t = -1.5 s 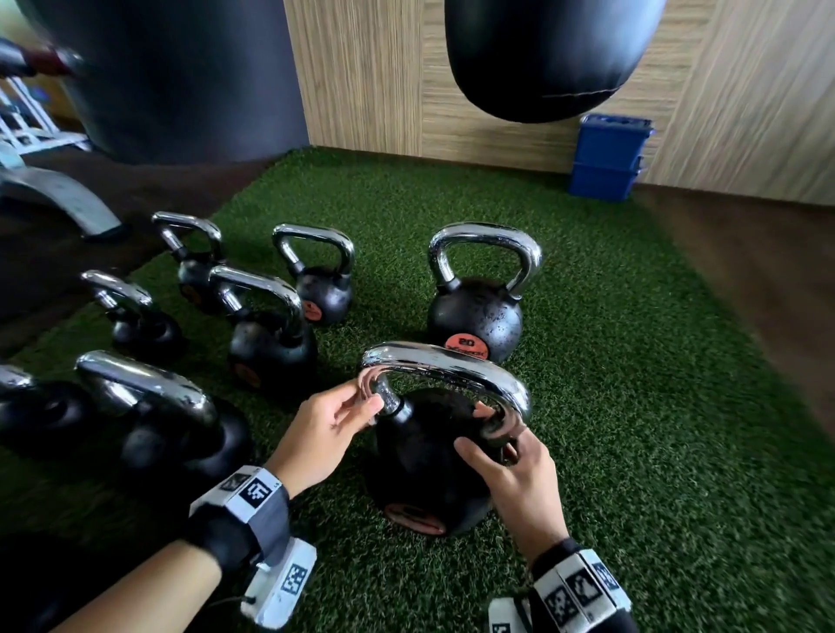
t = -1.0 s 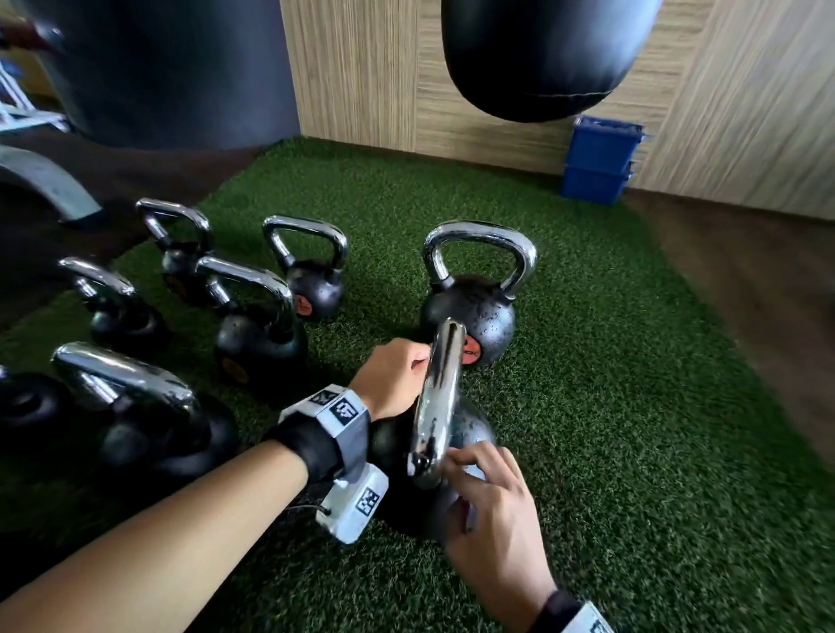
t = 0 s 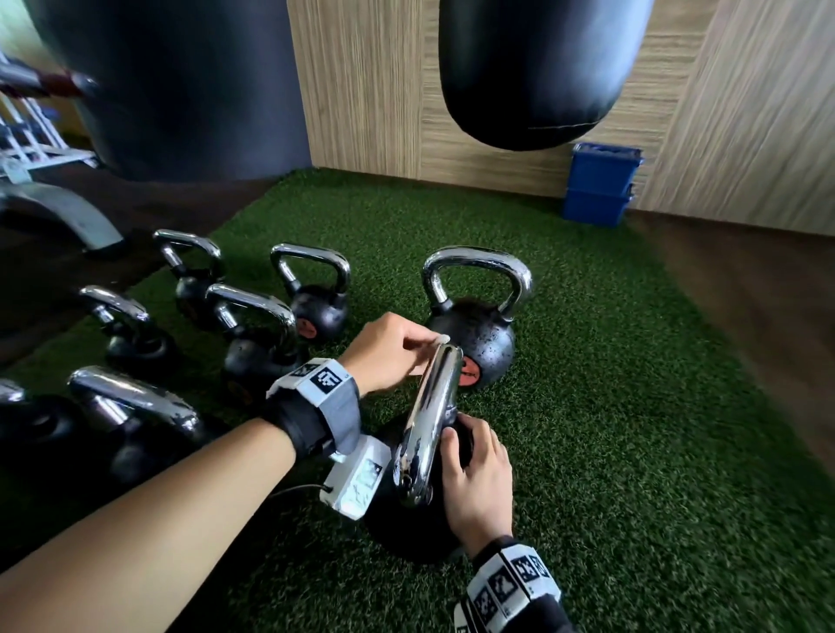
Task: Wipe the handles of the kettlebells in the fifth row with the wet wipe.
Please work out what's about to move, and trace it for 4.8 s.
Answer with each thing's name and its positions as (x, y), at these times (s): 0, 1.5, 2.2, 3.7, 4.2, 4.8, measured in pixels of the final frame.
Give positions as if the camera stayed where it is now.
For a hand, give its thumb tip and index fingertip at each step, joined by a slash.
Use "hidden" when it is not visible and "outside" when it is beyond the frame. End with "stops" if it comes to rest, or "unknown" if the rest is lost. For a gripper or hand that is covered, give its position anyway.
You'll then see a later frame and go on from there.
white wet wipe: (441, 339) (383, 486) (396, 406) (460, 374) (458, 358) (441, 429)
left hand: (441, 347)/(449, 340) (386, 482)/(397, 467) (388, 423)/(394, 406) (395, 423)/(412, 421) (397, 425)/(414, 425) (398, 416)/(411, 419)
right hand: (447, 431)/(454, 420) (452, 432)/(455, 418) (455, 413)/(462, 379) (453, 379)/(465, 363) (473, 371)/(465, 346) (440, 446)/(445, 420)

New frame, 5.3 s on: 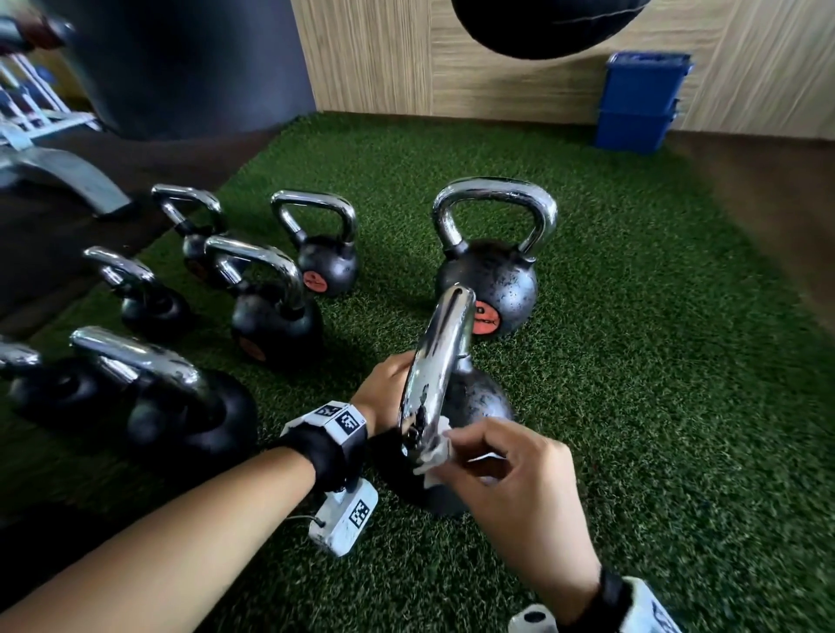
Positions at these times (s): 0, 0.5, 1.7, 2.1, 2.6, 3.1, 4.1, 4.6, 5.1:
white wet wipe: (436, 452) (449, 443) (417, 351) (467, 338) (476, 314) (486, 325) (510, 351) (522, 371) (570, 212)
black kettlebell with chrome handle: (444, 411) (440, 419) (440, 417) (441, 417) (445, 415) (443, 414) (430, 424) (435, 420) (447, 396)
left hand: (414, 365)/(426, 367) (411, 370)/(427, 374) (420, 358)/(428, 364) (425, 366)/(445, 378) (430, 367)/(439, 364) (419, 366)/(417, 372) (382, 396)/(462, 319) (385, 355)/(418, 321) (415, 257)/(425, 248)
right hand: (429, 467)/(440, 457) (443, 439)/(426, 432) (437, 375)/(420, 353) (437, 356)/(459, 339) (468, 324)/(482, 322) (457, 334)/(478, 343) (506, 350)/(508, 339) (490, 377)/(505, 345) (552, 233)/(567, 194)

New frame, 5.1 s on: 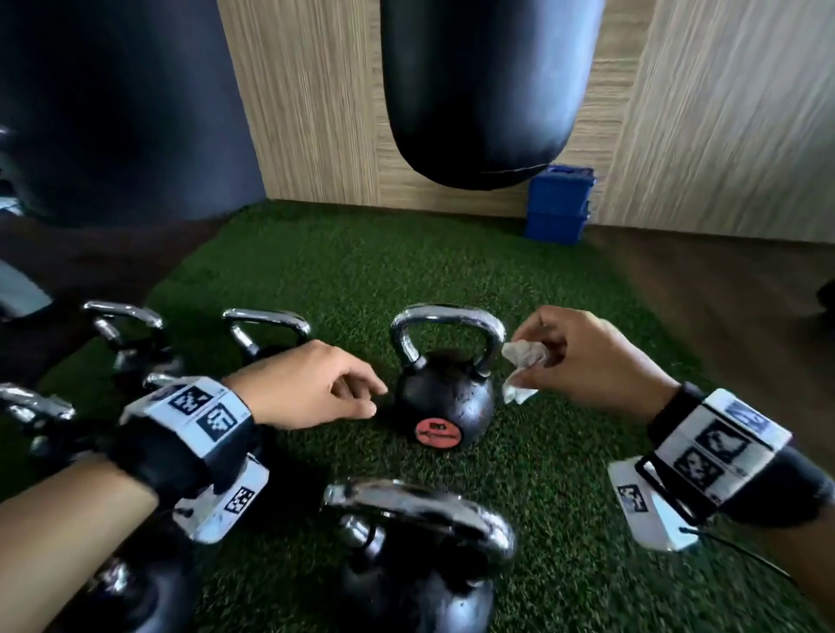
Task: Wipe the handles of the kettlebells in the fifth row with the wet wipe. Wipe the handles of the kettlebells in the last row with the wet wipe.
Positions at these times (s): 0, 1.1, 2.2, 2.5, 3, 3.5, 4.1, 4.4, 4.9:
white wet wipe: (522, 365) (480, 294) (466, 307) (489, 320) (505, 341) (493, 373) (495, 299) (489, 300) (449, 284)
black kettlebell with chrome handle: (445, 381) (458, 365) (447, 369) (452, 370) (454, 373) (452, 377) (475, 325) (475, 325) (453, 367)
left hand: (379, 409)/(388, 395) (473, 420)/(460, 356) (468, 412)/(458, 359) (470, 413)/(463, 355) (471, 413)/(465, 352) (465, 411)/(463, 351) (480, 277)/(484, 272) (479, 292)/(482, 283) (448, 287)/(445, 276)
right hand: (508, 385)/(517, 348) (478, 295)/(474, 273) (471, 310)/(461, 306) (492, 325)/(495, 317) (503, 349)/(508, 344) (492, 376)/(493, 375) (504, 316)/(505, 294) (491, 312)/(514, 293) (483, 365)/(495, 347)

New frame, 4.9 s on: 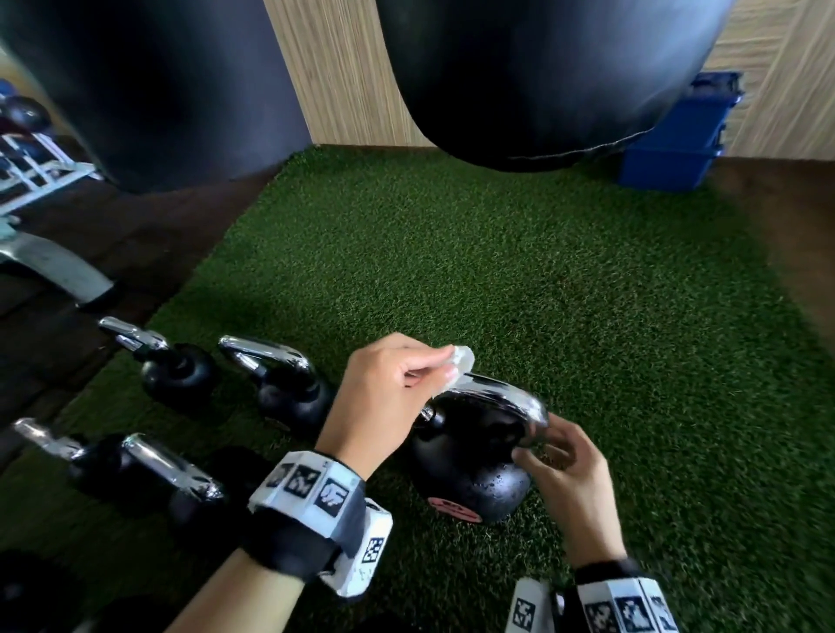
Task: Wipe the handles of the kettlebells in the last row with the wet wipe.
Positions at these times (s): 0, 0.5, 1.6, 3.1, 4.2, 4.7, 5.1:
white wet wipe: (458, 362) (436, 365) (405, 410) (453, 343) (437, 474) (440, 485) (450, 400)
left hand: (455, 369)/(455, 346) (430, 368)/(431, 352) (418, 405)/(405, 416) (444, 354)/(454, 336) (429, 472)/(442, 465) (440, 486)/(446, 479) (433, 403)/(437, 393)
right hand: (513, 450)/(535, 418) (497, 441)/(511, 446) (505, 476)/(514, 460) (483, 401)/(484, 395) (485, 400)/(485, 394) (484, 402)/(484, 393) (467, 419)/(469, 378)

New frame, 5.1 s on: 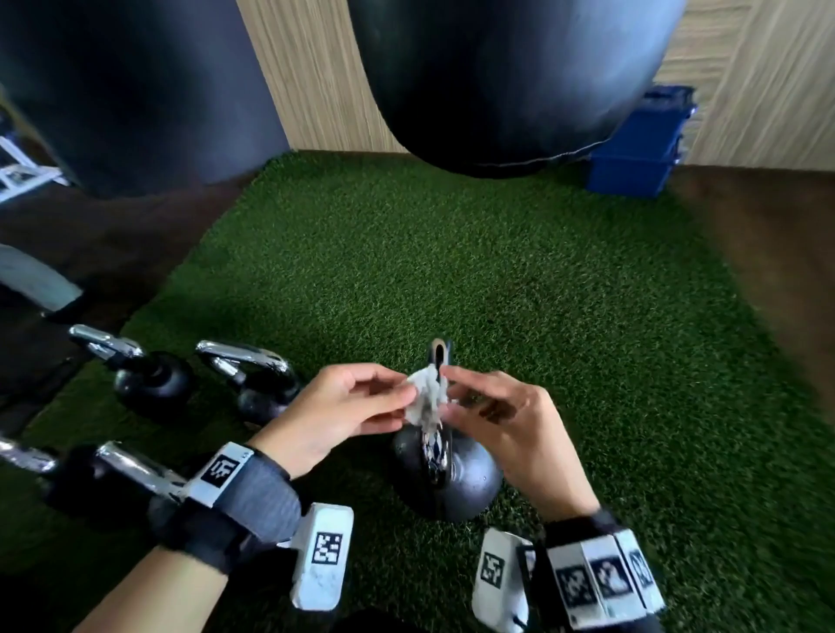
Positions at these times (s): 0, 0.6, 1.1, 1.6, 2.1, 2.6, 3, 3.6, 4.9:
white wet wipe: (425, 394) (492, 376) (488, 396) (462, 381) (462, 349) (430, 372) (415, 453) (424, 472) (434, 427)
black kettlebell with chrome handle: (445, 446) (445, 446) (447, 436) (440, 430) (439, 433) (438, 433) (431, 429) (440, 425) (434, 433)
left hand: (409, 397)/(414, 388) (383, 431)/(412, 356) (464, 476)/(420, 400) (444, 492)/(437, 397) (445, 492)/(432, 390) (448, 491)/(436, 389) unknown
right hand: (442, 411)/(443, 373) (485, 398)/(501, 366) (480, 416)/(493, 391) (447, 391)/(464, 362) (465, 369)/(476, 344) (441, 374)/(439, 376) (410, 475)/(422, 450) (413, 491)/(426, 461) (428, 431)/(413, 422)

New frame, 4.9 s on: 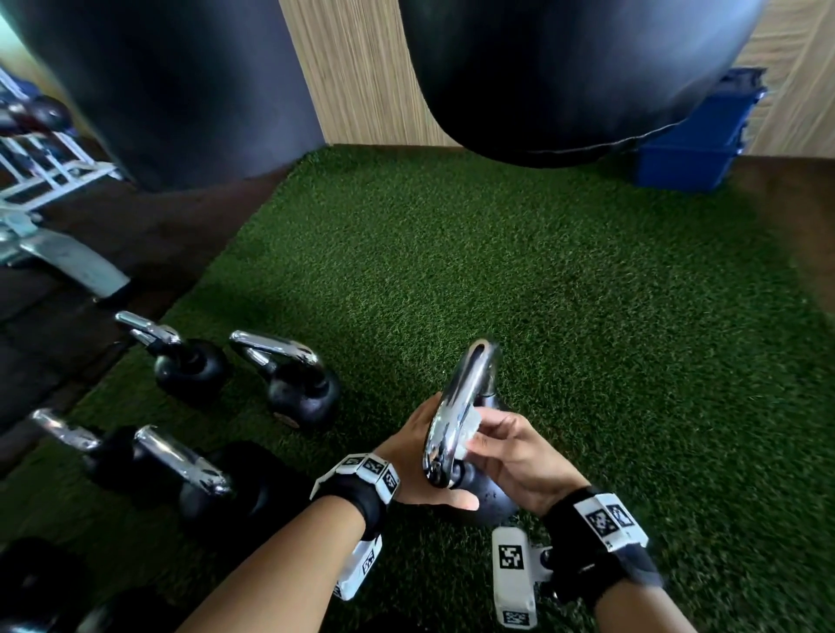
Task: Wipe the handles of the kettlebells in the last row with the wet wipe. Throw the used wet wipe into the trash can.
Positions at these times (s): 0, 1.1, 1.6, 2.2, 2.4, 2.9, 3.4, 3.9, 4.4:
white wet wipe: (467, 431) hidden (519, 373) (506, 360) (520, 382) (515, 407) (531, 413) hidden hidden
black kettlebell with chrome handle: (467, 437) (462, 426) (471, 444) (475, 446) (470, 446) (454, 451) (450, 430) (388, 67) (388, 67)
left hand: (473, 498)/(441, 402) (468, 496)/(464, 415) (482, 495)/(453, 359) (454, 460)/(464, 363) (426, 439)/(461, 356) (406, 394)/(441, 353) (391, 378)/(434, 358) unknown
right hand: (460, 435)/(444, 424) (484, 368)/(494, 376) (513, 376)/(516, 359) (503, 362)/(480, 351) (524, 380)/(508, 377) (527, 412)/(514, 410) (527, 412)/(549, 401) unknown

